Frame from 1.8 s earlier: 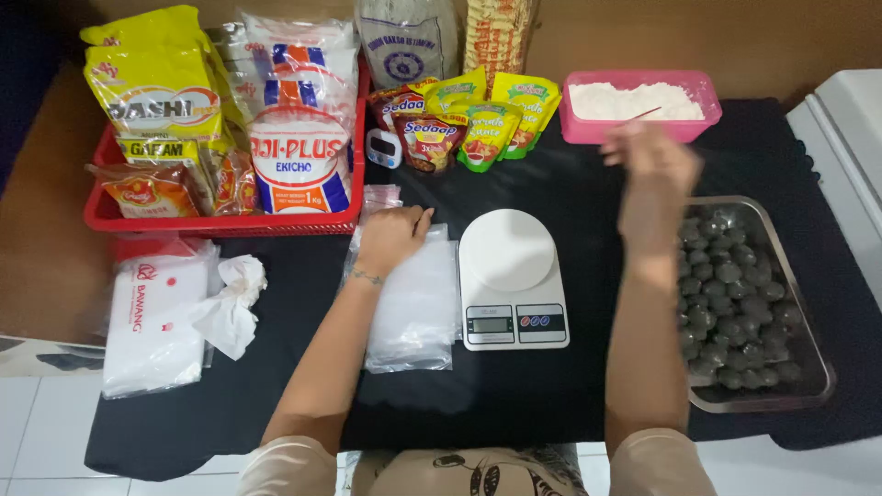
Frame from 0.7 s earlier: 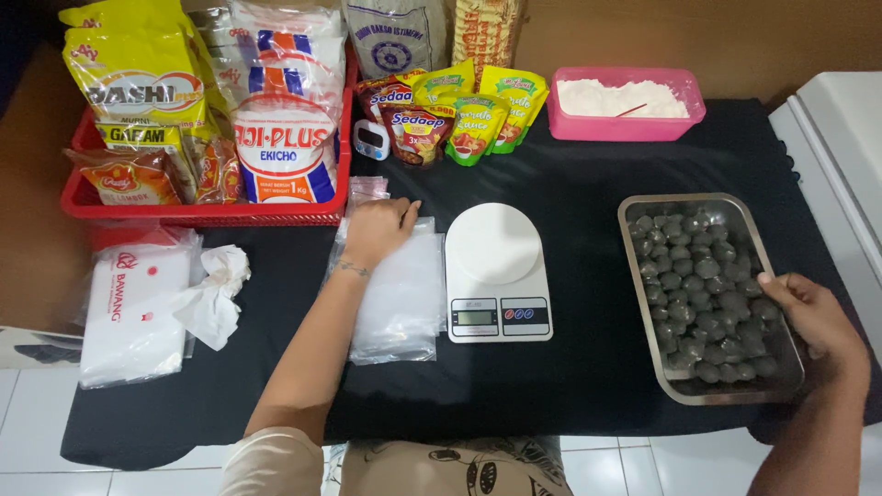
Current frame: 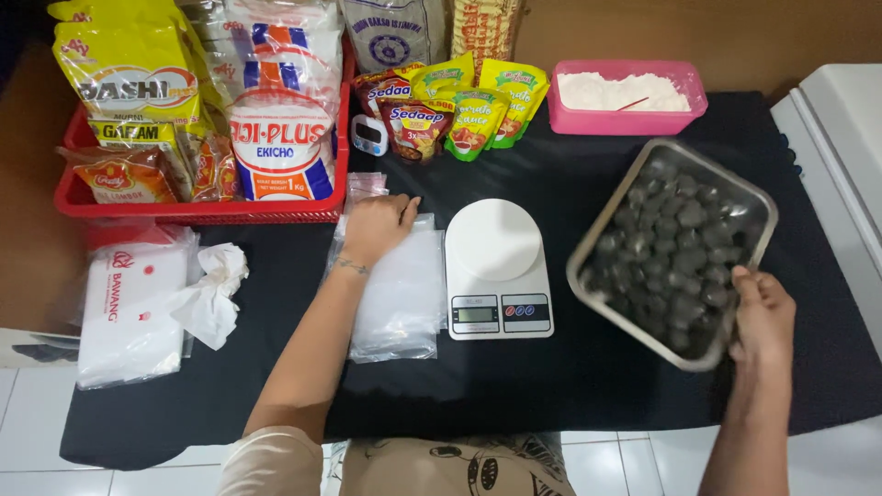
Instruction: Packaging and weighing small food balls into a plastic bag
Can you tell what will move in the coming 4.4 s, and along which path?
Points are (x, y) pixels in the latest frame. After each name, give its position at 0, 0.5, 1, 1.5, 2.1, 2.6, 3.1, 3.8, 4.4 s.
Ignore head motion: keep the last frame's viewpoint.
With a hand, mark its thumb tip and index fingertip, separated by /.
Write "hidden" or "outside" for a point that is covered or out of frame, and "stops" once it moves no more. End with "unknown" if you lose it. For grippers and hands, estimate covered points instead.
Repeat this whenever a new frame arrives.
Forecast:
metal tray of dark food balls: (673, 252) (648, 190) (639, 190) (635, 191) (625, 197) stops
clear plastic bag: hidden hidden hidden hidden hidden (397, 281) (399, 276) (489, 216) (495, 207)
left hand: (416, 203)/(400, 216) (418, 202)/(401, 216) (419, 203)/(402, 216) (422, 199)/(404, 211) (421, 197)/(403, 206) (420, 193)/(403, 204) (434, 195)/(411, 207) (449, 210)/(444, 184) (392, 192)/(396, 160)
right hand: (740, 276)/(743, 298) (663, 235)/(671, 257) (657, 232)/(656, 251) (660, 235)/(651, 248) (518, 220)/(510, 211) (417, 232)/(424, 215) (432, 221)/(432, 217) (516, 165)/(507, 152) (523, 166)/(514, 153)

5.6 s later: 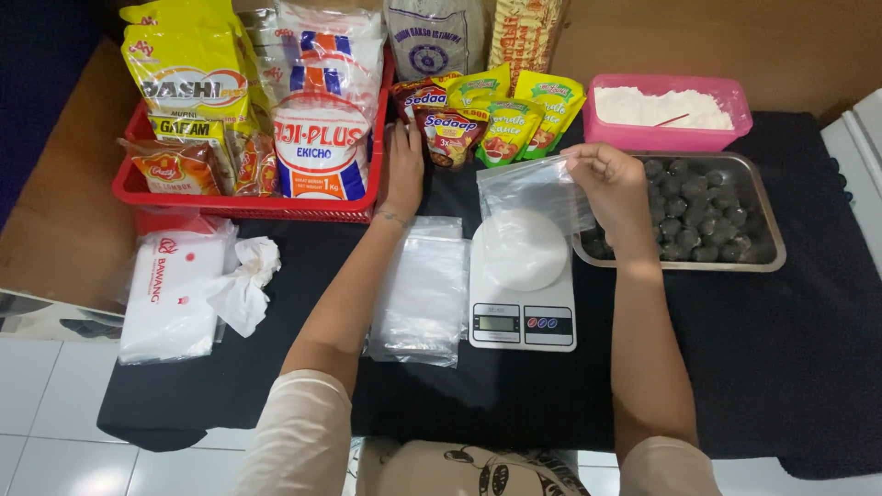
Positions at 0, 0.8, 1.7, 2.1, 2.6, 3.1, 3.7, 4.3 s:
clear plastic bag: (535, 204) (539, 197) (566, 182) (583, 179) (580, 179) (583, 180) (580, 183) (567, 185)
left hand: (409, 141)/(410, 122) (450, 179)/(455, 161) (427, 130)/(424, 109) (402, 164)/(403, 119) (403, 163)/(410, 120) (409, 156)/(406, 120) (409, 153)/(403, 117) (457, 203)/(472, 192)
right hand: (573, 164)/(564, 152) (584, 156)/(578, 145) (633, 128)/(630, 125) (654, 123)/(650, 122) (652, 125)/(646, 127) (652, 125)/(647, 123) (648, 127)/(646, 127) (630, 129)/(627, 126)

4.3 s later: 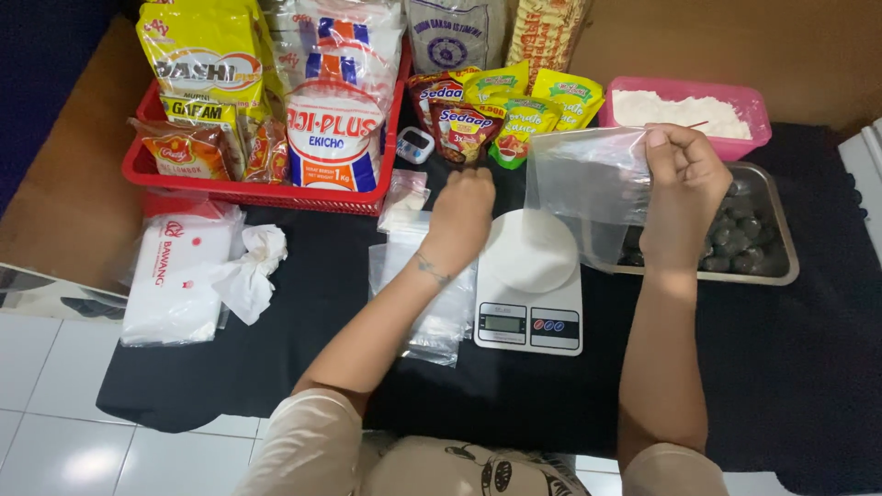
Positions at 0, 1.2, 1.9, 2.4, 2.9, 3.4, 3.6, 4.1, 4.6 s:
clear plastic bag: (584, 187) (598, 184) (595, 185) (594, 187) (592, 187) (590, 187) (590, 187) (587, 189) (576, 209)
left hand: (468, 201)/(484, 190) (426, 163)/(430, 128) (424, 136)/(418, 125) (429, 149)/(423, 119) (426, 162)/(424, 122) (430, 164)/(426, 123) (430, 159)/(425, 122) (441, 164)/(436, 162) (551, 195)/(555, 180)
right hand: (653, 134)/(649, 130) (676, 131)/(669, 130) (667, 135)/(663, 131) (667, 134)/(663, 131) (662, 135)/(659, 132) (658, 134)/(656, 131) (659, 135)/(655, 134) (653, 138)/(649, 135) (624, 147)/(618, 145)

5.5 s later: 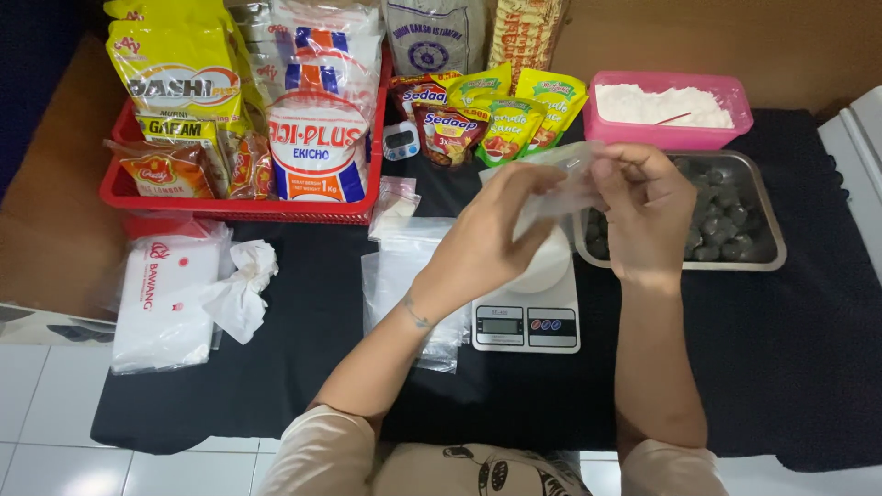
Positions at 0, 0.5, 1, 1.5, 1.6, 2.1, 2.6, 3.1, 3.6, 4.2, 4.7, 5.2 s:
clear plastic bag: (554, 196) (543, 188) (531, 198) (523, 193) (524, 192) (511, 176) (548, 169) (527, 157) (504, 176) (517, 164) stops
left hand: (558, 222)/(563, 181) (548, 206)/(531, 199) (506, 172)/(507, 159) (476, 149)/(489, 133) (472, 152)/(487, 134) (470, 141)/(468, 134) (503, 184)/(505, 163) (482, 148)/(482, 137) (480, 169)/(461, 129) (477, 168)/(476, 165) (478, 159)/(482, 158) (483, 156)/(484, 152)
right hand: (600, 164)/(603, 152) (546, 191)/(577, 148) (562, 172)/(568, 158) (571, 169)/(577, 163) (577, 165)/(583, 158) (558, 171)/(568, 164) (615, 153)/(615, 152) (579, 152)/(586, 137) (528, 191)/(543, 160) (566, 152)/(571, 169) (563, 156)/(556, 159) (566, 154)/(560, 148)

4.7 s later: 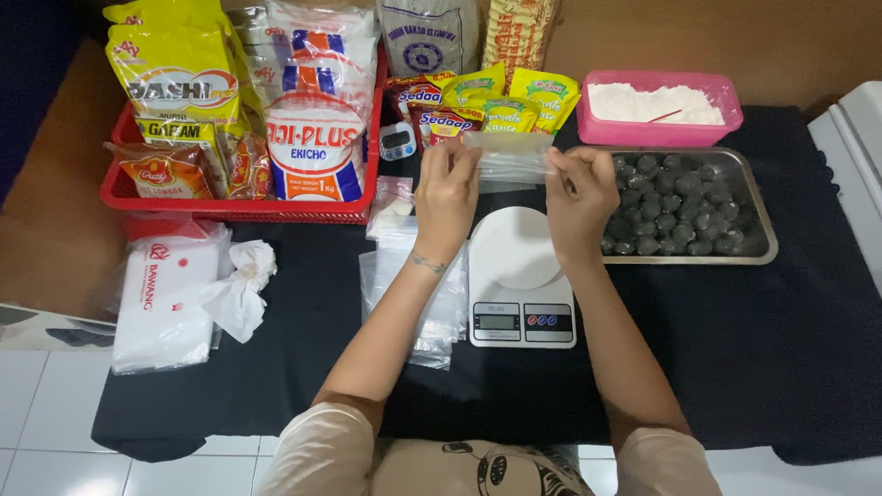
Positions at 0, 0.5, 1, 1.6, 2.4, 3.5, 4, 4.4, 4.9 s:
clear plastic bag: (509, 158) (509, 158) (516, 166) (516, 162) (505, 166) (516, 165) (514, 161) (519, 156) (528, 166)
left hand: (472, 158)/(476, 157) (477, 155)/(477, 151) (489, 170)/(484, 147) (476, 163)/(479, 142) (484, 165)/(462, 131) (477, 162)/(476, 155) (475, 163)/(476, 144) (493, 163)/(482, 143) (489, 171)/(498, 160)
right hand: (556, 154)/(549, 157) (558, 152)/(552, 147) (546, 162)/(550, 148) (558, 156)/(564, 149) (518, 175)/(541, 158) (562, 154)/(559, 151) (556, 154)/(556, 149) (563, 153)/(559, 137) (561, 159)/(565, 128)

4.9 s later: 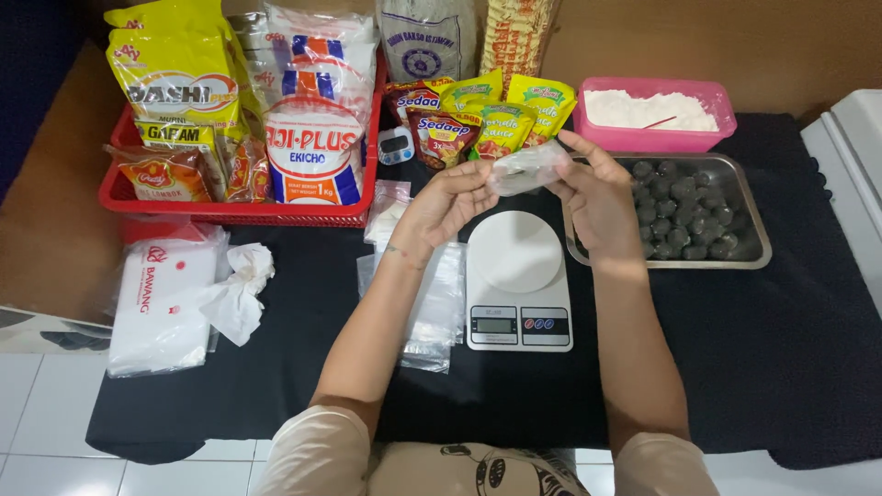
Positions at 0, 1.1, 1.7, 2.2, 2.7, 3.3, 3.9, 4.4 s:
clear plastic bag: (526, 171) (506, 172) (514, 164) (511, 158) (512, 158) (511, 149) (528, 178) (515, 172)
left hand: (488, 175)/(497, 165) (487, 166)/(463, 130) (483, 183)/(480, 166) (471, 180)/(470, 172) (470, 170)/(471, 167) (473, 161)/(470, 146) (490, 178)/(499, 176) (473, 153)/(485, 136)
right hand: (559, 164)/(563, 133) (513, 180)/(544, 158) (550, 179)/(553, 162) (564, 160)/(560, 170) (559, 158)/(563, 170) (564, 151)/(556, 145) (558, 168)/(556, 145) (562, 163)/(559, 152)

